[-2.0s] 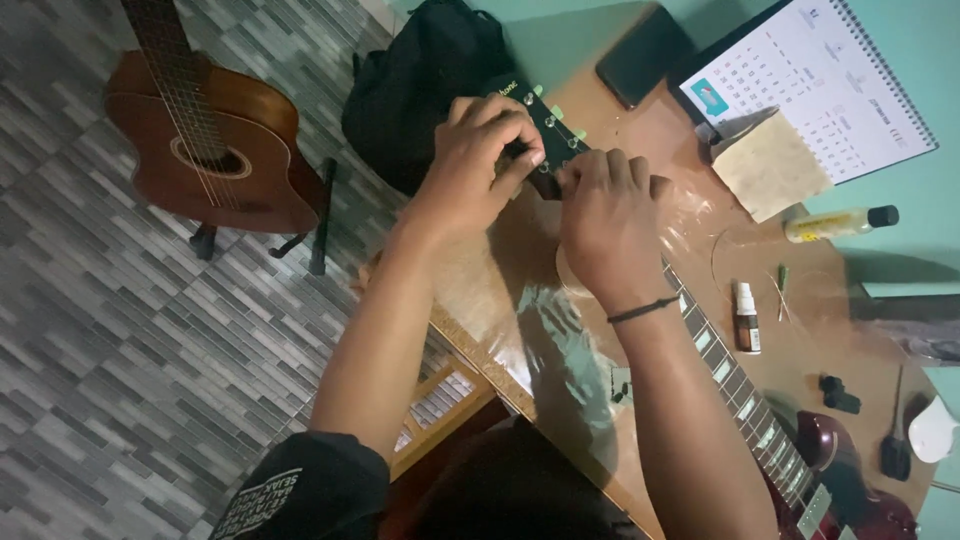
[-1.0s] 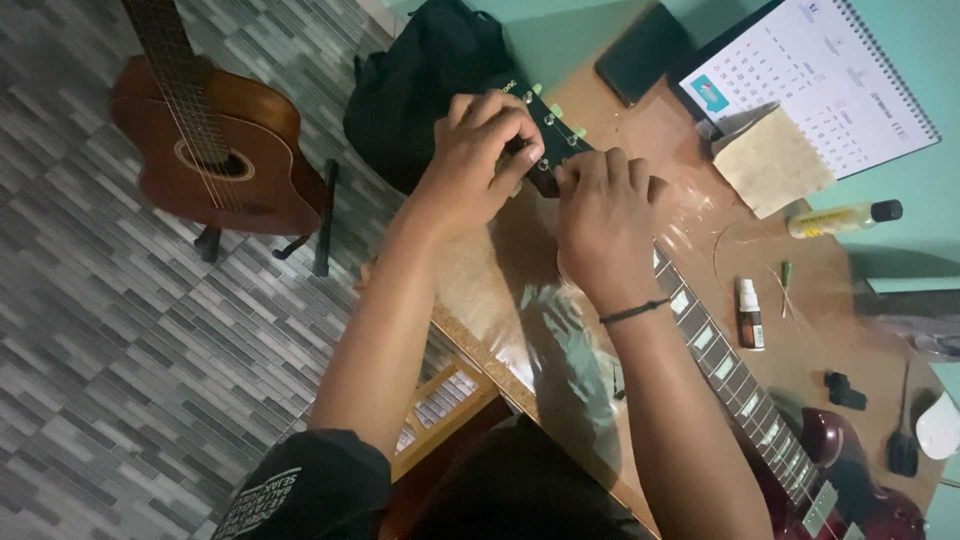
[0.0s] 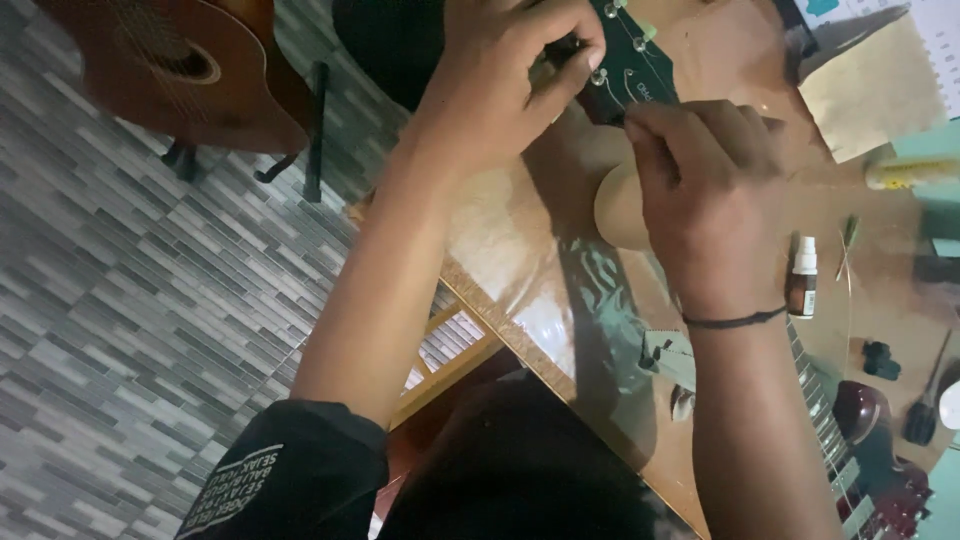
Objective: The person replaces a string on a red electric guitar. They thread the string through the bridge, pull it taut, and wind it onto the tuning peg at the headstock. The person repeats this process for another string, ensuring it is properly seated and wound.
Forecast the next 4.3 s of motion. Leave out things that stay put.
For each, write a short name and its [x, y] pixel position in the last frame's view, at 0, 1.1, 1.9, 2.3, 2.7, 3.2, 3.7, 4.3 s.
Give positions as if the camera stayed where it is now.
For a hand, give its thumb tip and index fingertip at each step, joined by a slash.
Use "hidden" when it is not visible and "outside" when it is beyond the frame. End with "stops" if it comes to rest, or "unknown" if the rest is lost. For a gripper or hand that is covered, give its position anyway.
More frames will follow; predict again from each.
thin metal guitar string: [618, 102] hidden [603, 78] [628, 86] [639, 98] [670, 134] [667, 128] [657, 129]
left hand: [596, 53]/[585, 57] [593, 49]/[583, 49] [584, 71]/[590, 46] [604, 57]/[586, 47] [611, 58]/[591, 50] [602, 57]/[587, 45] [608, 52]/[588, 47] [601, 47]/[585, 51]
right hand: [639, 117]/[632, 116] [654, 70]/[634, 79] [638, 74]/[627, 94] [630, 92]/[634, 68] [664, 118]/[689, 82] [685, 192]/[708, 185] [702, 163]/[699, 162] [648, 200]/[642, 204]

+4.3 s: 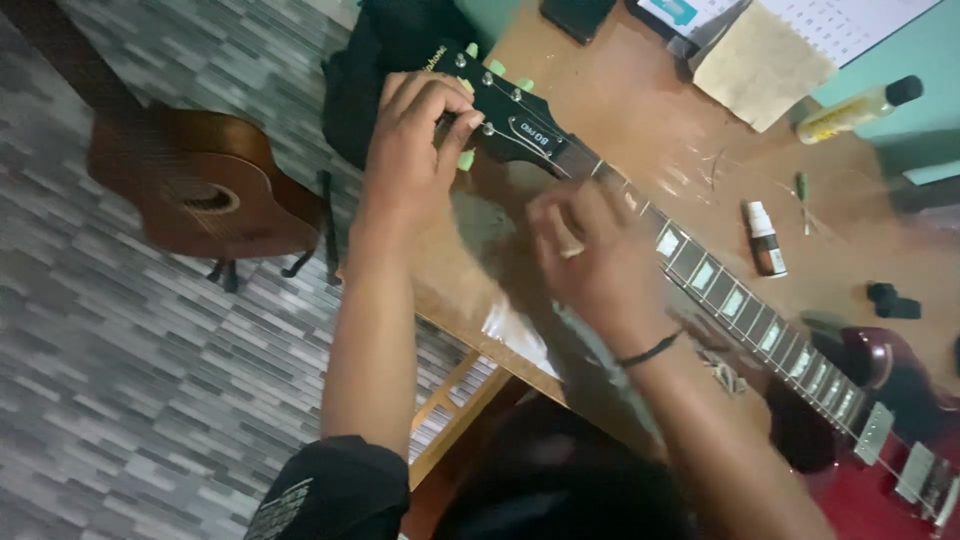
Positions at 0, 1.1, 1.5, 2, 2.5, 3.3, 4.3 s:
thin metal guitar string: [540, 154] [654, 260] [648, 258] [655, 259] [661, 260] stops
right hand: [549, 208]/[544, 212] [459, 149]/[475, 185] [467, 152]/[460, 180] [473, 159]/[456, 156] [475, 152]/[463, 166] [470, 154]/[462, 168] [472, 149]/[466, 174]

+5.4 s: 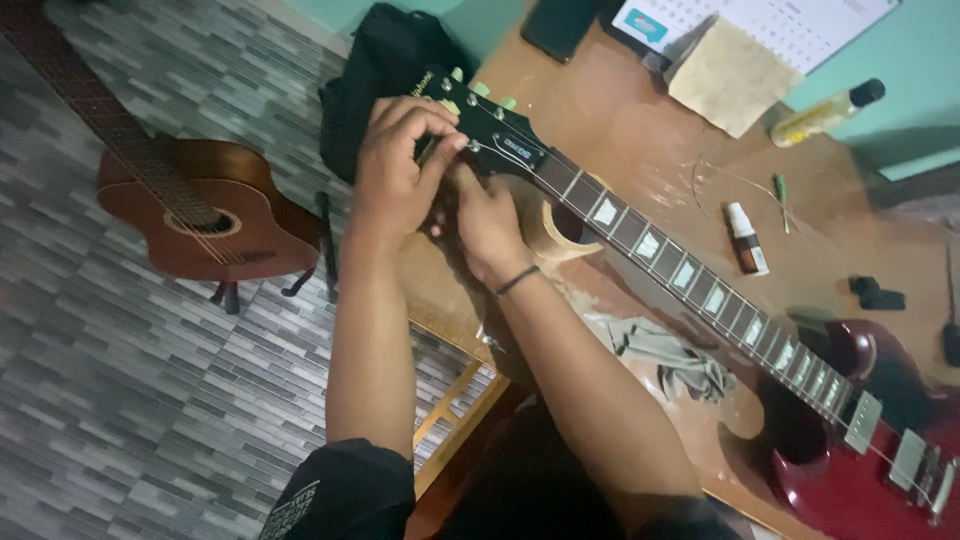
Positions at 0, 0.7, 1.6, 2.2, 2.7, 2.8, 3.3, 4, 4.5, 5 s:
left hand: [464, 136]/[451, 135] [464, 138]/[453, 138] [463, 135]/[450, 139] [462, 137]/[450, 143] [466, 137]/[453, 144] [465, 138]/[453, 144] [467, 142]/[453, 144] [471, 153]/[470, 143] [469, 150]/[467, 137] [467, 144]/[462, 122]
right hand: [449, 158]/[454, 193] [447, 160]/[459, 186] [457, 175]/[442, 178] [439, 170]/[439, 186] [448, 167]/[447, 184] [450, 164]/[443, 181] [452, 171]/[445, 186] [449, 173]/[439, 191] [461, 176]/[455, 183] [452, 164]/[456, 185]

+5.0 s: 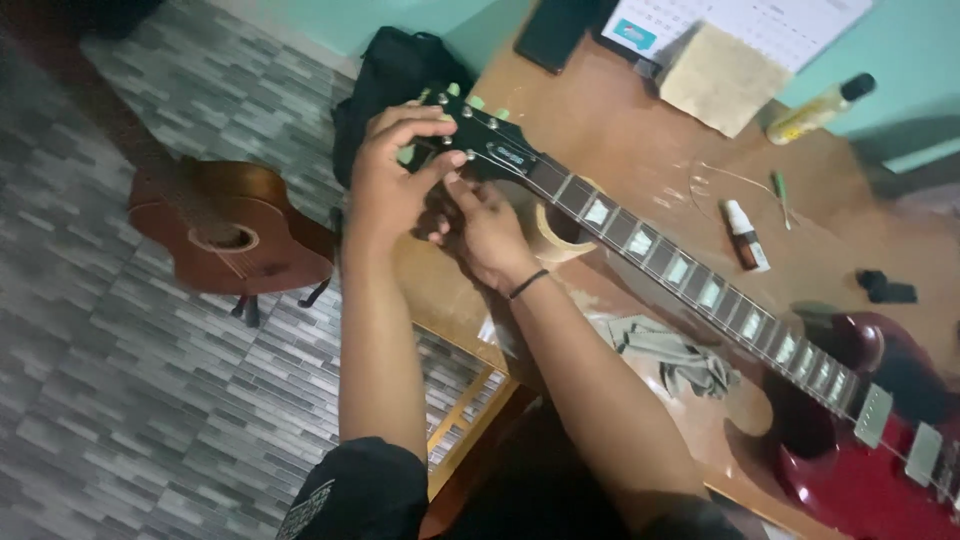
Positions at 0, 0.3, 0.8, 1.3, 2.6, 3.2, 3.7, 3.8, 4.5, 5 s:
thin metal guitar string: [639, 270] [662, 284] [699, 307] [779, 364] [790, 380] [744, 343] [673, 303] [676, 307] [662, 289] [657, 284]
left hand: [459, 152]/[453, 132] [474, 167]/[459, 125] [818, 435]/[850, 414] [914, 490]/[927, 475] [773, 375]/[785, 360] [471, 190]/[469, 178] [466, 203]/[458, 182] [467, 202]/[455, 188] [456, 181]/[476, 209] [466, 192]/[449, 198]
right hand: [448, 171]/[452, 191] [486, 323]/[489, 293] [900, 483]/[912, 477] outside [834, 464]/[851, 423] [607, 309]/[621, 251] [514, 228]/[507, 177] [515, 228]/[510, 176] [495, 230]/[481, 175] [479, 227]/[468, 173]

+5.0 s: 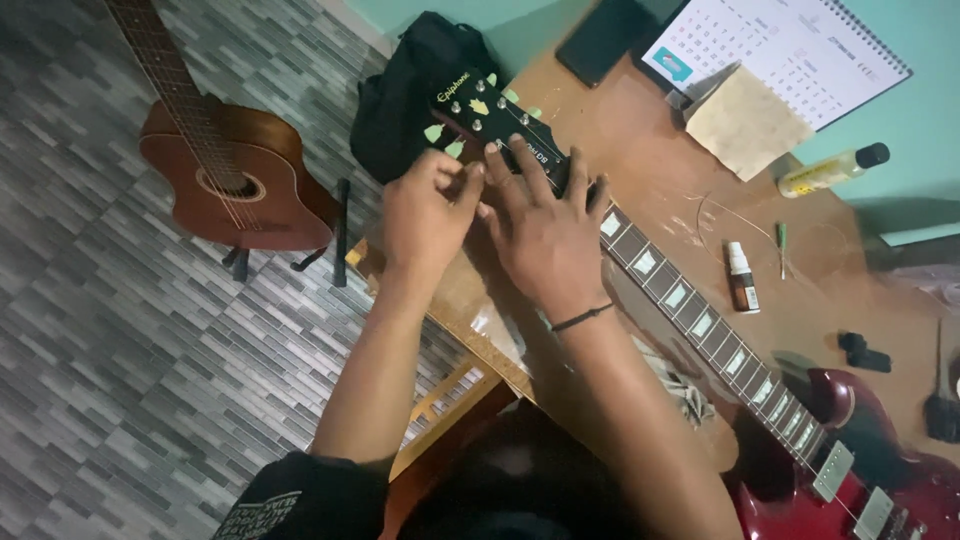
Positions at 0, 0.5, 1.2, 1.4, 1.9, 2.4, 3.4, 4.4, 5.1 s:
thin metal guitar string: [648, 294] [646, 293] [653, 302] [653, 303] [656, 308] [681, 326] stops
coiled guitar string: [703, 214] [703, 214] [703, 214] [703, 214] [703, 214] [703, 214] [703, 214] [725, 199] [808, 210]
coiled guitar string: hidden hidden hidden hidden hidden hidden [817, 257] [808, 313] [826, 315]
left hand: [479, 170]/[461, 174] [471, 168]/[466, 181] [477, 180]/[464, 163] [481, 181]/[464, 165] [478, 166]/[476, 185] [676, 334]/[683, 297] [783, 384]/[759, 359] [735, 183]/[729, 191] [872, 151]/[838, 166]
right hand: [485, 208]/[484, 152] [487, 212]/[489, 149] [511, 222]/[521, 156] [517, 215]/[521, 157] [526, 227]/[527, 163] [680, 403]/[711, 351] [844, 266]/[839, 265] [851, 310]/[844, 314] [869, 308]/[858, 303]

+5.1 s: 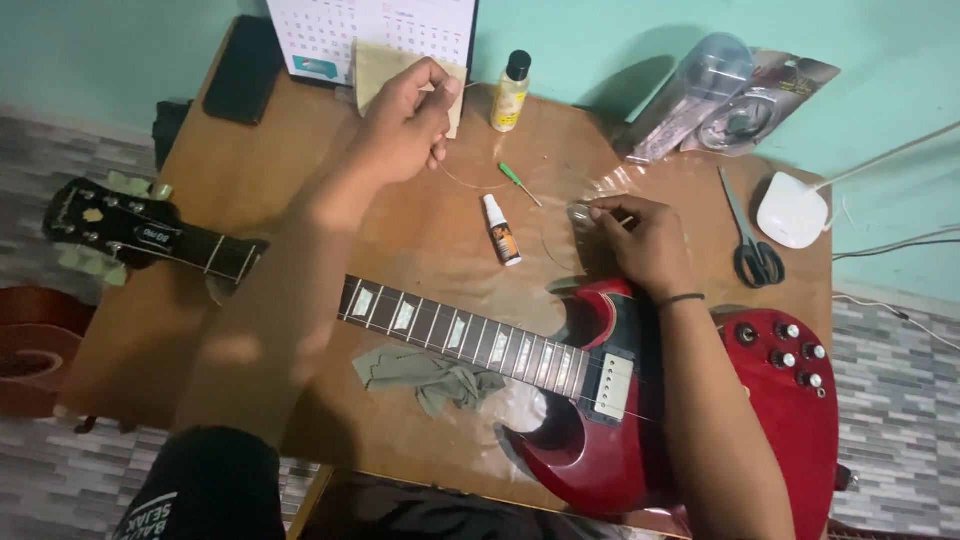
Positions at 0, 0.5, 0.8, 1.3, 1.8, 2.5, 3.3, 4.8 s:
coiled guitar string: [458, 158] [471, 144] [471, 155] [508, 190] [535, 447] outside outside outside
coiled guitar string: [570, 233] [605, 198] [605, 211] [619, 192] [606, 336] [591, 409] [598, 436] [598, 365]
left hand: [457, 82]/[446, 108] [473, 94]/[466, 119] [470, 98]/[486, 109] [512, 141]/[526, 145] [511, 372]/[525, 386] [549, 504]/[559, 518] [537, 481]/[543, 502] [536, 467]/[560, 461]
right hand: [597, 210]/[592, 207] [637, 185]/[628, 216] [621, 193]/[603, 186] [677, 196]/[611, 201] [631, 421]/[625, 394] [641, 489]/[639, 465] [621, 522]/[626, 501] [635, 467]/[641, 453]

